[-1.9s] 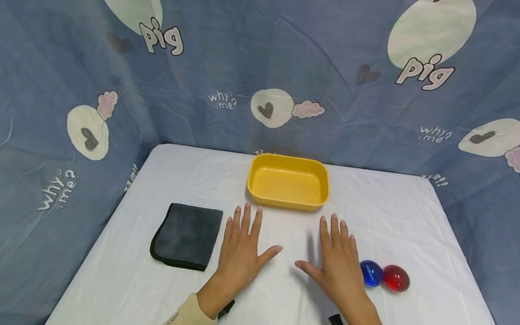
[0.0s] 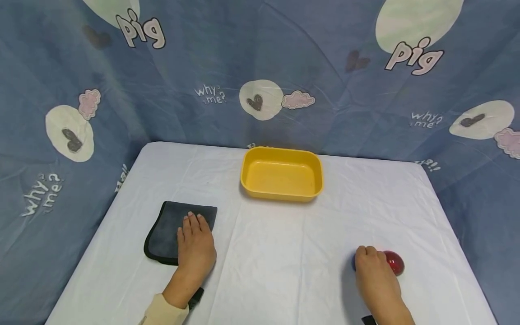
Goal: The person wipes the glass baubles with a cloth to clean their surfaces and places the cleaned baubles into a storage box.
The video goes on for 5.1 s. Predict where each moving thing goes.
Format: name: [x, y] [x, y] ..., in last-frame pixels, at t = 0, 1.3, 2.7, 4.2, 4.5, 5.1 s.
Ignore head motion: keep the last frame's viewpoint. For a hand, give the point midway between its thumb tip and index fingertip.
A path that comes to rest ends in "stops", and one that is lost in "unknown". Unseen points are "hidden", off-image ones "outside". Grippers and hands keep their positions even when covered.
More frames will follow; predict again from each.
dark gray cloth: [176, 233] [254, 243] [264, 246] [263, 244] [262, 239] [263, 243]
blue glass bauble: [361, 262] [300, 248] [270, 243] [268, 240] stops
left hand: [195, 225] [240, 221] [255, 221] [250, 216] stops
right hand: [352, 260] [289, 243] [259, 242] [261, 235] stops

